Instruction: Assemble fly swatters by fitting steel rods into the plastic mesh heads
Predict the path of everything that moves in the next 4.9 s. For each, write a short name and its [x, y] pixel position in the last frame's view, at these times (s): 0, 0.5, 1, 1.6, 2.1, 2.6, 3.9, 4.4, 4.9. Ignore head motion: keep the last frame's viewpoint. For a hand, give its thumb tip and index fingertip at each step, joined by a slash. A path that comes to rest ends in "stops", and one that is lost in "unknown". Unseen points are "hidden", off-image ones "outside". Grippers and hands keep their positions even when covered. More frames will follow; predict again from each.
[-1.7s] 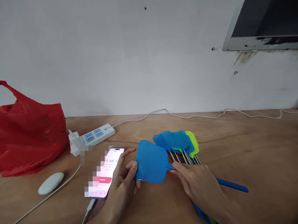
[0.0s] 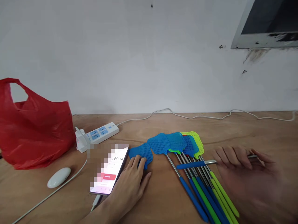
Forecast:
steel rod: [228, 160] [220, 169] [205, 162] [202, 163] [187, 170] [171, 170] [172, 182] [173, 189] [187, 170]
blue handle grip: [190, 165] [180, 163] [178, 169] [174, 179] [159, 185] [151, 175] [131, 187] [157, 192] [138, 185]
left hand: [149, 171]/[148, 166] [149, 172]/[149, 161] [148, 172]/[150, 159] [160, 190]/[163, 189] [157, 190]/[156, 191] [152, 179]/[151, 183] [134, 189]/[133, 194] [157, 195]/[151, 200] [138, 187]/[139, 191]
right hand: [252, 148]/[252, 169] [225, 156]/[226, 177] [218, 144]/[228, 165] [212, 148]/[210, 152] [197, 154]/[189, 164] [176, 170]/[171, 168] [205, 181]/[209, 190] [180, 191]/[183, 196] [203, 169]/[197, 174]

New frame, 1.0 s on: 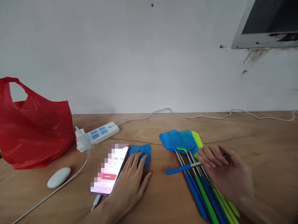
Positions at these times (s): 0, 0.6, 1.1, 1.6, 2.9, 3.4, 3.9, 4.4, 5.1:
steel rod: [205, 162] [203, 163] [187, 170] [171, 170] [172, 182] [174, 189] [188, 170] [178, 170] [185, 197]
blue handle grip: [178, 169] [175, 179] [159, 185] [151, 175] [132, 187] [158, 193] [138, 185] [127, 170] [122, 191]
left hand: [148, 172]/[150, 159] [160, 190]/[164, 190] [157, 190]/[156, 191] [152, 179]/[151, 183] [134, 189]/[133, 194] [157, 196]/[151, 200] [138, 187]/[139, 192] [128, 170]/[123, 167] [121, 174]/[130, 172]
right hand: [218, 144]/[228, 165] [212, 148]/[210, 152] [197, 154]/[189, 164] [176, 170]/[171, 168] [205, 181]/[209, 190] [180, 191]/[183, 196] [203, 169]/[197, 174] [196, 170]/[187, 170] [189, 180]/[180, 188]

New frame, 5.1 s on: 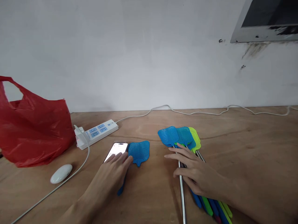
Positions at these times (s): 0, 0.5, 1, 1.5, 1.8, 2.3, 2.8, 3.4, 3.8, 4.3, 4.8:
steel rod: [182, 189] [172, 187] [166, 186] [164, 186] [162, 185] [158, 184] [155, 182] stops
blue handle grip: [122, 185] [123, 176] [125, 164] stops
blue mesh swatter head: [169, 136] [169, 136] [169, 136] [169, 136] [169, 136] [169, 136] [169, 136] [169, 136] [173, 126] [172, 129] [179, 127]
steel rod: [178, 155] [178, 155] [178, 155] [178, 155] [178, 155] [178, 155] [178, 155] [179, 154] [181, 150] [189, 150] [194, 153]
blue handle grip: [197, 198] [197, 198] [197, 198] [197, 198] [197, 198] [197, 198] [197, 198] [195, 190] [197, 184] [215, 180] [216, 188]
left hand: [121, 169]/[130, 167] [146, 171]/[146, 168] [177, 201]/[165, 159] [170, 199]/[164, 161] [162, 188]/[162, 158] [161, 181]/[159, 155] [159, 174]/[157, 154] [158, 171]/[157, 154] stops
right hand: [186, 173]/[177, 180] [179, 165]/[173, 167] [186, 152]/[182, 154] [185, 155]/[179, 157] [185, 154]/[180, 156] [184, 155]/[180, 158] [180, 165]/[179, 165] [185, 169]/[180, 168] [184, 161]/[185, 162] [189, 155]/[180, 143] [188, 142]/[185, 150]

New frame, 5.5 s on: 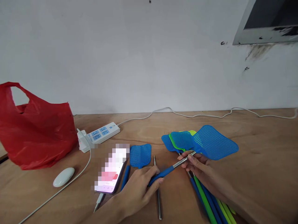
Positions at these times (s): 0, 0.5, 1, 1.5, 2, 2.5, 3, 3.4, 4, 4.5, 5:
blue mesh swatter head: [214, 142] [213, 142] [217, 138] [228, 138] [213, 135] [175, 140] [165, 150] [164, 151] [160, 153] [143, 140] [139, 146]
steel rod: [183, 160] [184, 160] [182, 161] [187, 155] [187, 164] [213, 187] [210, 194] [192, 179] [187, 180] [191, 178] [198, 182]
blue handle grip: [161, 175] [160, 177] [158, 177] [133, 186] [128, 190] hidden hidden hidden hidden [130, 183] [130, 183]
left hand: [162, 179]/[158, 185] [161, 169]/[150, 188] [166, 176]/[165, 186] [136, 166]/[138, 163] [131, 170]/[134, 166] [153, 172]/[154, 177] [156, 175]/[159, 168] [155, 168]/[159, 163] [155, 168]/[155, 163] [141, 154]/[139, 151] [134, 146]/[136, 141]
right hand: [189, 155]/[185, 157] [193, 153]/[191, 156] [197, 149]/[193, 152] [201, 144]/[201, 150] [195, 145]/[193, 150] [187, 156]/[195, 172] [184, 166]/[194, 183] [181, 170]/[194, 188] [177, 173]/[183, 196] [178, 174]/[180, 189] [181, 165]/[180, 179]

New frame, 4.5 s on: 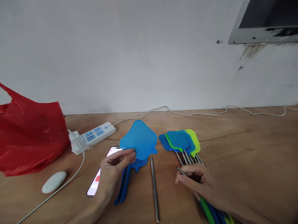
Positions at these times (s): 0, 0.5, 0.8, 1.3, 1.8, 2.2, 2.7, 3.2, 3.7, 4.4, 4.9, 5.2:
steel rod: [154, 187] [154, 187] [154, 187] [154, 187] [157, 186] [156, 187] [156, 192] [157, 194] [160, 193] stops
blue mesh swatter head: [139, 140] [135, 146] [142, 154] [148, 157] [149, 156] [149, 156] [149, 156] [149, 156] [149, 156] [149, 156] [147, 154] [146, 154]
steel rod: [189, 179] [195, 181] [195, 181] [198, 180] [204, 184] [205, 183] [205, 181] [194, 188] [165, 193] stops
left hand: [137, 155]/[135, 151] [130, 147]/[132, 142] [135, 152]/[139, 148] [145, 170]/[150, 162] [148, 181]/[155, 174] [149, 193]/[164, 187] [155, 202]/[165, 191] [161, 211]/[164, 185] [161, 210]/[164, 178] [161, 208]/[168, 179] [151, 179]/[152, 162] [150, 174]/[151, 161]
right hand: [175, 175]/[178, 189] [178, 165]/[177, 179] [179, 166]/[177, 179] [178, 162]/[178, 175] [176, 168]/[174, 179] [180, 162]/[174, 166] [180, 158]/[176, 167] [186, 149]/[189, 166] [177, 167]/[173, 155] [183, 167]/[178, 165] [183, 169]/[178, 167] [183, 170]/[178, 169]

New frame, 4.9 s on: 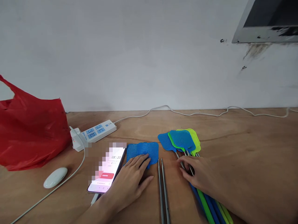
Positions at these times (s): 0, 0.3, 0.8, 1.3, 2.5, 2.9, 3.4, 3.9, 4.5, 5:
blue mesh swatter head: [166, 142] [165, 140] [177, 122] [173, 138] [147, 146] [143, 147] [146, 161] [143, 155] stops
steel rod with blue grip: [189, 176] [189, 178] [192, 176] [213, 187] [215, 197] [216, 193] [216, 194] [216, 193] [211, 174] [170, 150]
left hand: [151, 177]/[153, 160] [150, 172]/[151, 159] [149, 172]/[152, 160] [148, 168]/[151, 154] [140, 160]/[146, 153] [139, 152]/[139, 144] [140, 152]/[140, 146] [141, 156]/[141, 147] [150, 172]/[156, 166] [147, 163]/[148, 149]
right hand: [184, 168]/[178, 166] [183, 169]/[178, 168] [184, 160]/[184, 151] [186, 154]/[193, 170] [178, 171]/[191, 190] [180, 161]/[190, 181] [179, 161]/[189, 181] [181, 158]/[189, 178] [195, 140]/[197, 149] [189, 147]/[185, 148]

